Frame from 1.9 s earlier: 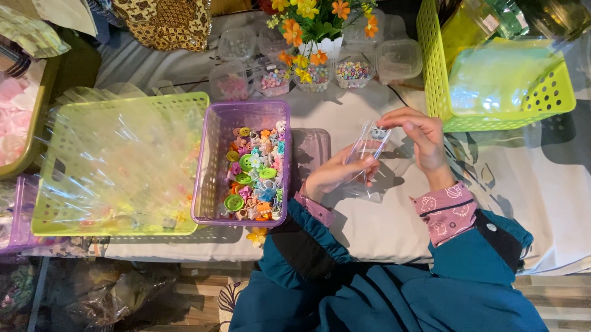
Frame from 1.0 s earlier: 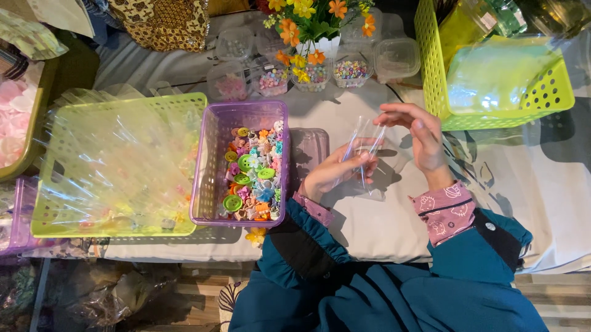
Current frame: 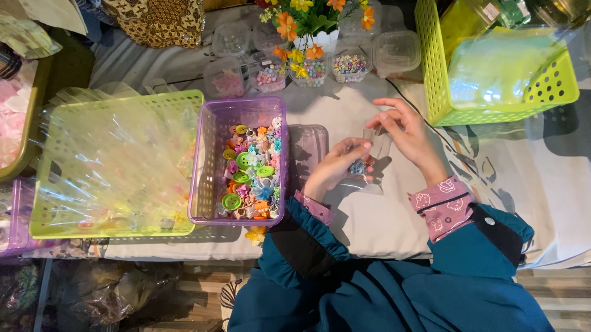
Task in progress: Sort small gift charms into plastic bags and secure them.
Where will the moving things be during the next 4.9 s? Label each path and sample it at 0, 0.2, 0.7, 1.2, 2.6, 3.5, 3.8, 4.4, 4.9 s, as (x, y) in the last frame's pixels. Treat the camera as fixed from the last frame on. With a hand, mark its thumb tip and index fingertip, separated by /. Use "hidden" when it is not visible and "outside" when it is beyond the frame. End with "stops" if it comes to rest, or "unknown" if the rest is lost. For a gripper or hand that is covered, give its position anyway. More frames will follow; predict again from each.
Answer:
small clear plastic bag: (364, 155) (360, 153) (370, 156) (368, 159) (360, 139) (382, 171) (381, 170) (378, 161) (379, 161)
light blue flower charm: (356, 168) (351, 161) (360, 161) (367, 162) (348, 144) (370, 177) (374, 178) (374, 173) (374, 173)
left hand: (366, 143)/(372, 145) (352, 135)/(372, 141) (358, 140)/(376, 148) (370, 146)/(379, 142) (365, 142)/(358, 122) (378, 189)/(384, 151) (377, 183)/(380, 145) (375, 178)/(378, 141) (375, 178)/(378, 140)
right hand: (380, 116)/(375, 103) (384, 114)/(375, 104) (390, 111)/(373, 117) (385, 117)/(372, 125) (372, 139)/(369, 113) (422, 145)/(369, 173) (428, 137)/(374, 171) (426, 130)/(376, 168) (418, 136)/(379, 168)

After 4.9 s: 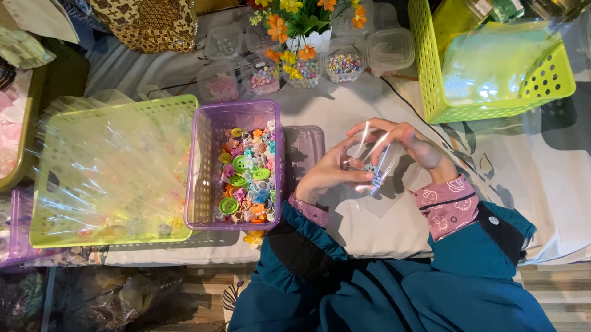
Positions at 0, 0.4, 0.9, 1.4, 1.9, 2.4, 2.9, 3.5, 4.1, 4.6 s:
small clear plastic bag: (375, 159) (369, 155) (366, 150) (364, 158) (363, 151) (363, 151) (363, 150) (364, 153) (363, 145) (364, 145)
light blue flower charm: (370, 171) (364, 168) (366, 163) (364, 165) (359, 158) (362, 155) (364, 150) (364, 154) (366, 151) (368, 151)
left hand: (372, 176)/(374, 137) (368, 178)/(370, 135) (367, 174)/(365, 132) (366, 176)/(365, 132) (367, 170)/(365, 132) (368, 169)/(366, 132) (366, 164)/(365, 132) stops
right hand: (413, 133)/(376, 166) (408, 132)/(375, 161) (410, 132)/(377, 155) (407, 137)/(371, 158) (407, 128)/(366, 150) (408, 123)/(370, 146) (407, 122)/(375, 148) (406, 124)/(376, 151) (408, 120)/(372, 145) (411, 115)/(381, 146)

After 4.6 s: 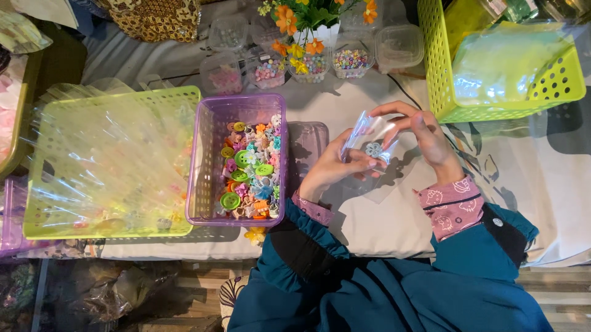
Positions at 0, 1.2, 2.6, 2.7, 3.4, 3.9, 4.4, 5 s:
small clear plastic bag: (370, 144) (372, 156) (370, 158) (370, 158) (369, 159) (369, 159) (373, 156) (356, 141)
light blue flower charm: (374, 149) (368, 161) (366, 162) (366, 162) (361, 166) (368, 162) (376, 159) (361, 151)
left hand: (372, 163)/(370, 131) (375, 170)/(375, 132) (375, 170)/(377, 134) (375, 169)/(377, 135) (374, 172)/(375, 135) (385, 171)/(382, 124) (386, 169)/(386, 126) (363, 148)/(364, 123)
right hand: (421, 114)/(387, 145) (416, 131)/(384, 157) (405, 145)/(375, 155) (406, 143)/(376, 155) (399, 150)/(377, 164) (437, 134)/(387, 144) (502, 116)/(408, 125) (493, 113)/(402, 124)

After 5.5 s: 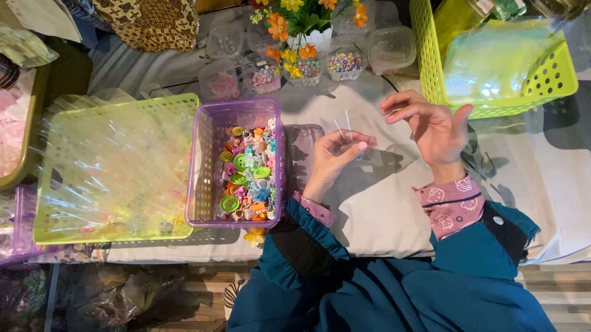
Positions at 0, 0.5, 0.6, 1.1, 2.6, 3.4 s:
small clear plastic bag: (349, 138) (341, 132) (340, 131) (346, 119) (351, 129) (355, 126)
light blue flower charm: (359, 154) (352, 146) (352, 145) (355, 143) (358, 149) (360, 141)
left hand: (362, 145)/(365, 138) (351, 138)/(350, 131) (352, 138)/(352, 133) (352, 134)/(350, 125) (355, 139)/(350, 134) (351, 133)/(350, 131)
right hand: (476, 107)/(394, 125) (368, 142)/(365, 131) (358, 147)/(359, 135) (362, 128)/(360, 128) (366, 123)/(364, 130) (376, 115)/(369, 121)

